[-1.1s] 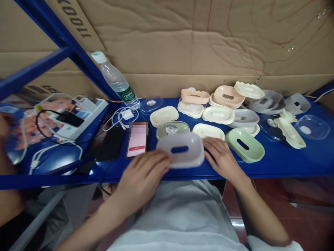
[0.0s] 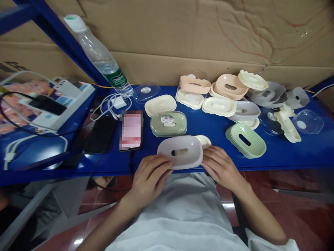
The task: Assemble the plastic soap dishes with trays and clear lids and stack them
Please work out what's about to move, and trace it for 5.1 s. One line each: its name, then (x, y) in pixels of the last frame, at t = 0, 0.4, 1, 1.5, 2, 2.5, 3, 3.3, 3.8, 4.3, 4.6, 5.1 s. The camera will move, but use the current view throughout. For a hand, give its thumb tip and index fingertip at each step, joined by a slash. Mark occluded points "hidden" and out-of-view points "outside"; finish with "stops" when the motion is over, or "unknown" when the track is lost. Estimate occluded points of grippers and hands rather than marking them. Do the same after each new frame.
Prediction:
gray slotted soap dish: (180, 152) (188, 152) (183, 150) (183, 148) (183, 148) (183, 147) (184, 149) (184, 150) (184, 151) (186, 153) (185, 154) (180, 157)
cream drip tray: (201, 143) (192, 167) hidden hidden hidden hidden hidden hidden hidden hidden hidden hidden
clear lid with sticker: (190, 97) (190, 97) (190, 97) (190, 97) (190, 97) (189, 97) (194, 143) (187, 147) (186, 148) (188, 150) (188, 151) (182, 154)
left hand: (167, 169)/(171, 166) (185, 173)/(186, 167) (176, 166)/(178, 163) (175, 162)/(177, 159) (177, 161)/(177, 147) (177, 161)/(176, 148) (179, 163)/(173, 139) (179, 164)/(174, 140) (180, 166)/(174, 142) (181, 166)/(177, 142) (180, 166)/(178, 143) (171, 171)/(169, 150)
right hand: (205, 162)/(200, 159) (201, 169)/(196, 155) (228, 153)/(231, 137) (223, 123)/(221, 111) (218, 119)/(218, 118) (197, 102)/(196, 100) (200, 132)/(195, 127) (193, 149)/(186, 133) (190, 166)/(179, 148) (189, 169)/(180, 151) (188, 170)/(179, 153) (188, 135)/(176, 115)

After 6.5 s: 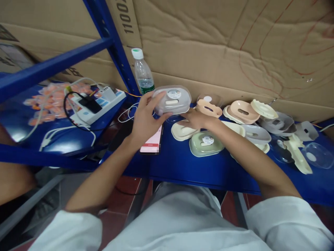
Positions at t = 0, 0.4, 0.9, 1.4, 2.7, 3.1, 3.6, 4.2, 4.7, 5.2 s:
green soap dish with clear lid: (207, 144) (208, 146) (208, 145) (207, 144) (207, 144) (210, 150) (212, 151) (207, 154) (210, 147) (185, 100)
left hand: (171, 113)/(163, 92) (173, 108)/(170, 96) (172, 104)/(169, 91) (172, 107)/(168, 95) (171, 108)/(170, 95) (180, 145)/(187, 134) (199, 171)/(202, 158) (200, 166)/(201, 150) (202, 161)/(200, 145) (180, 111)/(175, 96)
right hand: (178, 123)/(175, 114) (208, 156)/(196, 131) (213, 155)/(201, 135) (203, 143)/(196, 124) (190, 130)/(183, 118) (220, 161)/(202, 138) (214, 165)/(202, 135) (209, 169)/(202, 148) (217, 162)/(217, 143) (190, 115)/(191, 98)

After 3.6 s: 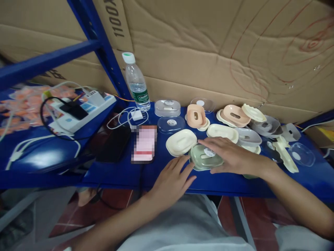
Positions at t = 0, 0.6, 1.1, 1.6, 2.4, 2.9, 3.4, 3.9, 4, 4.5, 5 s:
green soap dish with clear lid: (207, 156) (203, 160) (205, 152) (179, 106) (166, 100) stops
cream drip tray: (181, 142) (181, 142) (181, 142) (181, 142) (175, 147) (194, 157) (195, 157) (184, 159) (183, 157) (194, 166) hidden
peach slotted soap dish: (196, 116) (196, 116) (196, 116) (196, 116) (196, 116) (196, 116) (206, 118) (204, 157) (201, 156) (194, 154) (193, 156)
left hand: (195, 178)/(198, 165) (196, 172)/(196, 156) (198, 168)/(195, 151) (175, 118)/(169, 102) (176, 161)/(178, 149) (189, 161)/(196, 157) (201, 125)/(198, 127) (188, 172)/(181, 149) (189, 171)/(191, 152) (185, 165)/(190, 152) (175, 139)/(178, 127)
right hand: (210, 170)/(197, 141) (205, 176)/(197, 154) (213, 168)/(212, 148) (185, 121)/(185, 104) (181, 153)/(175, 142) (207, 176)/(203, 162) (205, 176)/(200, 161) (208, 174)/(208, 160) (206, 172)/(203, 158) (205, 166)/(196, 157) (200, 172)/(198, 155)

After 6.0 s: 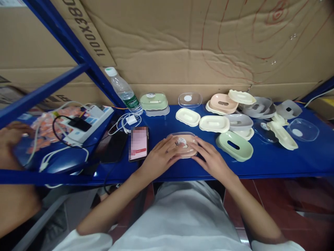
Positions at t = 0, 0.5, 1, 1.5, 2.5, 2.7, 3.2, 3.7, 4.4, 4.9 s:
peach slotted soap dish: (182, 146) (170, 135) (161, 122) stops
clear lid with sticker: (182, 142) (170, 132) (161, 119) (159, 117) stops
cream drip tray: (188, 117) (188, 117) (188, 117) (186, 116) (188, 160) (182, 167) hidden hidden hidden hidden
green slotted soap dish: (234, 146) (234, 146) (234, 146) (234, 146) (218, 147) (192, 156) (189, 155) (185, 153) (184, 155) (183, 152)
clear lid with sticker: (190, 100) (190, 100) (190, 100) (190, 100) (190, 100) (190, 100) (190, 100) (189, 99) (184, 148) (183, 149)
left hand: (178, 155)/(185, 145) (165, 143)/(171, 135) (157, 127)/(162, 120) (160, 131)/(166, 121) (179, 170)/(185, 160) (179, 170)/(184, 160) (179, 169)/(184, 163) (177, 167)/(181, 161) (174, 164)/(175, 153) (173, 162)/(174, 154)
right hand: (195, 156)/(189, 143) (193, 157)/(188, 142) (193, 157)/(190, 148) (190, 132)/(187, 121) (221, 161)/(214, 150) (198, 171)/(185, 163) (196, 173)/(184, 165) (195, 103)/(193, 89) (190, 161)/(187, 153) (193, 164)/(187, 161)

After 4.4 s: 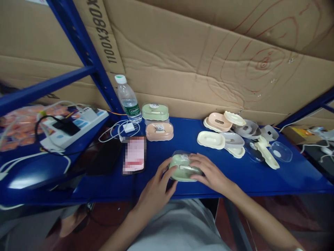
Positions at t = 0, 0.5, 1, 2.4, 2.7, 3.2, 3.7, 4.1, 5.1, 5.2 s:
green slotted soap dish: (185, 170) (184, 167) (187, 144) (182, 123) stops
clear lid with sticker: (185, 162) (183, 164) (187, 140) (182, 119) stops
cream drip tray: (211, 140) (211, 140) (211, 140) (187, 156) (183, 156) (182, 163) hidden hidden hidden hidden
gray slotted soap dish: (233, 140) (233, 140) (233, 140) (230, 140) (200, 149) (182, 151) (183, 153) (183, 155) (179, 148) (179, 147)
clear lid with sticker: hidden hidden hidden hidden hidden hidden hidden (204, 124) (179, 142) (178, 143)
left hand: (173, 179)/(177, 167) (172, 177)/(174, 169) (173, 177)/(175, 163) (178, 171)/(182, 165) (174, 161)/(184, 145) (171, 164)/(176, 152) (171, 163)/(176, 154) (172, 163)/(177, 154) (170, 158)/(176, 141) (169, 158)/(176, 141)
right hand: (191, 177)/(188, 167) (193, 179)/(187, 176) (191, 152)/(185, 142) (227, 144)/(224, 138) (197, 160)/(192, 153) (192, 162)/(186, 155) (221, 129)/(218, 123) (201, 124)/(201, 125) (189, 153)/(188, 137) (188, 155)/(187, 139)

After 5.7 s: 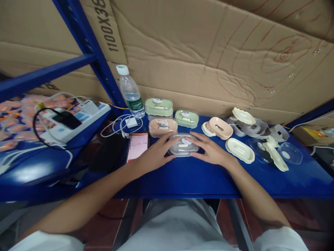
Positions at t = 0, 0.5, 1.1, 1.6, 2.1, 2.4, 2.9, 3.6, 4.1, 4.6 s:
gray slotted soap dish: (183, 146) (182, 146) (191, 120) (188, 114) stops
clear lid with sticker: (184, 142) (182, 143) (192, 116) (189, 110) stops
peach slotted soap dish: (220, 128) (220, 128) (220, 128) (216, 128) (200, 139) (197, 133) (189, 150) (187, 143) (188, 146) (186, 151)
cream drip tray: (208, 130) (208, 130) (208, 130) (208, 130) (189, 144) (186, 145) (181, 160) (185, 153) hidden hidden
clear lid with sticker: hidden hidden hidden hidden (229, 123) (229, 123) (229, 123) (229, 123) (229, 123) (203, 136)
left hand: (174, 156)/(181, 139) (174, 156)/(180, 138) (167, 144)/(168, 131) (168, 144)/(169, 131) (173, 150)/(179, 141) (174, 167)/(183, 156) (175, 160)/(180, 156) (174, 153)/(181, 148) (174, 155)/(179, 153) (176, 160)/(178, 154)
right hand: (192, 156)/(186, 139) (190, 156)/(184, 140) (196, 129)/(198, 112) (203, 126)/(206, 115) (195, 149)/(188, 140) (201, 142)/(198, 140) (184, 167)/(175, 158) (190, 154)/(183, 144) (222, 124)/(220, 115) (198, 142)/(195, 130)

